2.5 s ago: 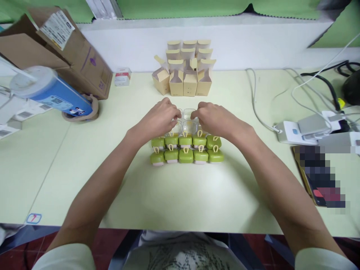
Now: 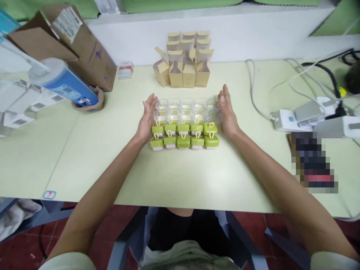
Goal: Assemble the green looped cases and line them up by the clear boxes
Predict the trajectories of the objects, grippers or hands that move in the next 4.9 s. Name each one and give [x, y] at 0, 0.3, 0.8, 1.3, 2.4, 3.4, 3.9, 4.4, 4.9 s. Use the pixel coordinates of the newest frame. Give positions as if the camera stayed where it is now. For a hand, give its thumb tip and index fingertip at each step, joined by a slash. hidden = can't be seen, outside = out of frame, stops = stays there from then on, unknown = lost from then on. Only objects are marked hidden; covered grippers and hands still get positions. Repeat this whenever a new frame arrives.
green looped case: [157, 130] [157, 130] [157, 130] [159, 133] [154, 154] stops
green looped case: [210, 128] [210, 128] [210, 128] [210, 130] [209, 143] stops
green looped case: [157, 143] [157, 143] [157, 143] [159, 145] [154, 167] stops
green looped case: [211, 142] [211, 142] [211, 142] [211, 143] [214, 158] stops
left hand: [142, 103]/[155, 95] [145, 102]/[155, 94] [170, 156]/[167, 132] [171, 157]/[171, 130] [166, 171]/[163, 147] [173, 108]/[173, 102] [164, 112]/[170, 106] [164, 112]/[172, 107] [162, 112]/[172, 103]
right hand: [222, 97]/[223, 83] [229, 95]/[228, 83] [242, 106]/[238, 90] [201, 153]/[201, 126] [200, 163]/[204, 129] [215, 112]/[200, 103] [214, 112]/[203, 110] [217, 105]/[203, 94] [217, 108]/[203, 104]

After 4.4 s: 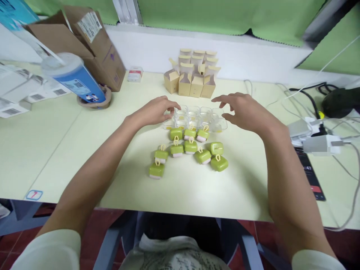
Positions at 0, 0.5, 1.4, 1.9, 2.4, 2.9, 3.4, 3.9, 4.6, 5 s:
green looped case: [177, 133] [177, 133] [177, 133] [177, 133] [177, 133] [177, 133] [177, 133] [176, 139] [175, 146] [175, 145]
green looped case: [177, 150] [177, 150] [177, 150] [177, 150] [177, 150] [177, 150] [177, 150] [178, 150] [175, 158] [176, 156]
left hand: [172, 116]/[180, 111] [170, 115]/[181, 108] [172, 116]/[178, 116] [173, 117]/[179, 115] [182, 115]/[188, 108] [183, 116]/[189, 111] [184, 117]/[189, 112] [182, 141]/[180, 137] [175, 149]/[177, 145] [180, 118]/[181, 118]
right hand: [224, 114]/[211, 102] [222, 117]/[209, 112] [215, 122]/[206, 117] [218, 121]/[206, 117] [199, 115]/[192, 112] [197, 118]/[191, 117] [196, 119]/[190, 118] [188, 143]/[187, 138] [194, 156]/[184, 150] [208, 115]/[202, 109]

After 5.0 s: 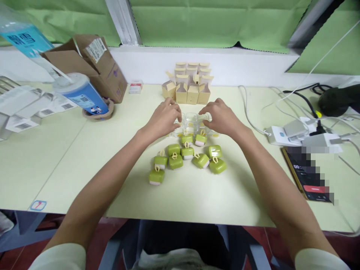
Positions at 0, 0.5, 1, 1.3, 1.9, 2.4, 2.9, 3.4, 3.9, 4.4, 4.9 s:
left hand: [178, 124]/[179, 124] [179, 124]/[181, 122] [181, 122]/[183, 118] [185, 117]/[187, 117] [191, 122]/[192, 125] [186, 115]/[187, 110] [172, 125]/[169, 122] [179, 123]/[187, 111] [180, 121]/[188, 111] [177, 117]/[181, 106] [170, 122]/[172, 116]
right hand: [205, 119]/[199, 115] [203, 123]/[197, 123] [211, 128]/[200, 130] [214, 131]/[203, 141] [203, 123]/[199, 124] [210, 118]/[204, 112] [213, 123]/[210, 126] [215, 118]/[211, 121] stops

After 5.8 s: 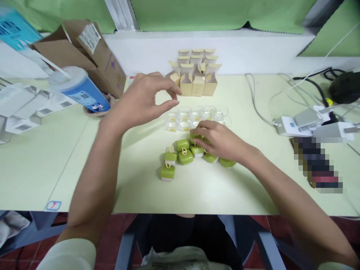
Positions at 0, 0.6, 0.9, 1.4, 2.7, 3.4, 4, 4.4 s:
green looped case: [170, 157] [169, 160] [167, 155] [182, 159] [207, 90] [181, 133] hidden hidden
green looped case: [183, 146] [180, 154] [190, 154] [208, 154] [210, 158] stops
green looped case: [195, 139] hidden hidden hidden [218, 147] stops
green looped case: [210, 141] [210, 141] [213, 140] [215, 133] stops
green looped case: [225, 144] [225, 144] [229, 145] [228, 134] stops
green looped case: [168, 173] [166, 174] [164, 168] [176, 167] [171, 169] stops
green looped case: [186, 157] [186, 166] [186, 169] [211, 173] [207, 176] stops
green looped case: [227, 161] [229, 153] [230, 154] [249, 157] stops
white rounded insert: hidden hidden hidden hidden [217, 91] [230, 86] [237, 112] [234, 112]
left hand: [180, 98]/[179, 97] [170, 172]/[174, 152] [166, 169]/[173, 151] [182, 163]/[184, 155] [218, 83]/[211, 98] [181, 139]/[181, 131] [185, 149]/[181, 141] [195, 138]/[193, 135]
right hand: [194, 138]/[191, 136] [181, 179]/[176, 151] [184, 179]/[180, 154] [206, 178]/[201, 164] [204, 98]/[198, 73] [224, 86]/[220, 76] [237, 115]/[234, 112] [229, 113]/[230, 110]

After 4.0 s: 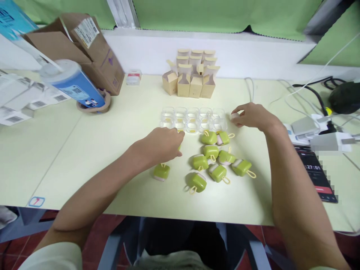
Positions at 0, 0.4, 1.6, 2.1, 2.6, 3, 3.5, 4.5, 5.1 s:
green looped case: [209, 138] [209, 138] [202, 136] [196, 105] [194, 103] [193, 106] [192, 110] hidden hidden
pale pink rounded insert: hidden hidden [208, 135] [203, 102] [201, 104] [197, 107] [201, 100] [237, 117] [236, 116]
left hand: [177, 152]/[174, 143] [188, 142]/[186, 138] [195, 138]/[209, 133] [205, 119]/[201, 96] [205, 99]/[205, 97] [201, 99]/[202, 92] [194, 90]/[202, 98] [167, 148]/[161, 144] [166, 151]/[164, 143]
right hand: [233, 121]/[231, 117] [226, 118]/[227, 115] [229, 104]/[228, 102] [192, 111]/[195, 95] [190, 115]/[200, 101] [192, 108]/[189, 104] [191, 109]/[196, 98] [231, 123]/[234, 116] [229, 121]/[227, 115]

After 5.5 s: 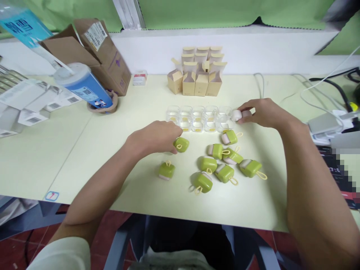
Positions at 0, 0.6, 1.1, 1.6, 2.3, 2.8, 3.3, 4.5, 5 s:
green looped case: [229, 137] [229, 137] [232, 139] [232, 106] [206, 98] [206, 100] [206, 103] [196, 147] [195, 150]
pale pink rounded insert: [225, 139] [225, 139] [229, 141] [226, 116] [195, 105] [200, 105] [199, 99] [192, 92] [217, 98]
left hand: [173, 150]/[172, 143] [178, 143]/[183, 143] [199, 126]/[199, 133] [230, 127]/[225, 100] [209, 106]/[203, 96] [202, 109]/[209, 101] [204, 102]/[209, 94] [198, 98]/[191, 81] [207, 112]/[205, 77]
right hand: [238, 121]/[236, 114] [243, 111]/[249, 106] [230, 141]/[244, 140] [233, 116]/[244, 105] [200, 98]/[199, 95] [206, 98]/[200, 100] [204, 92]/[211, 94] [200, 152]/[188, 142] [211, 100]/[210, 90]

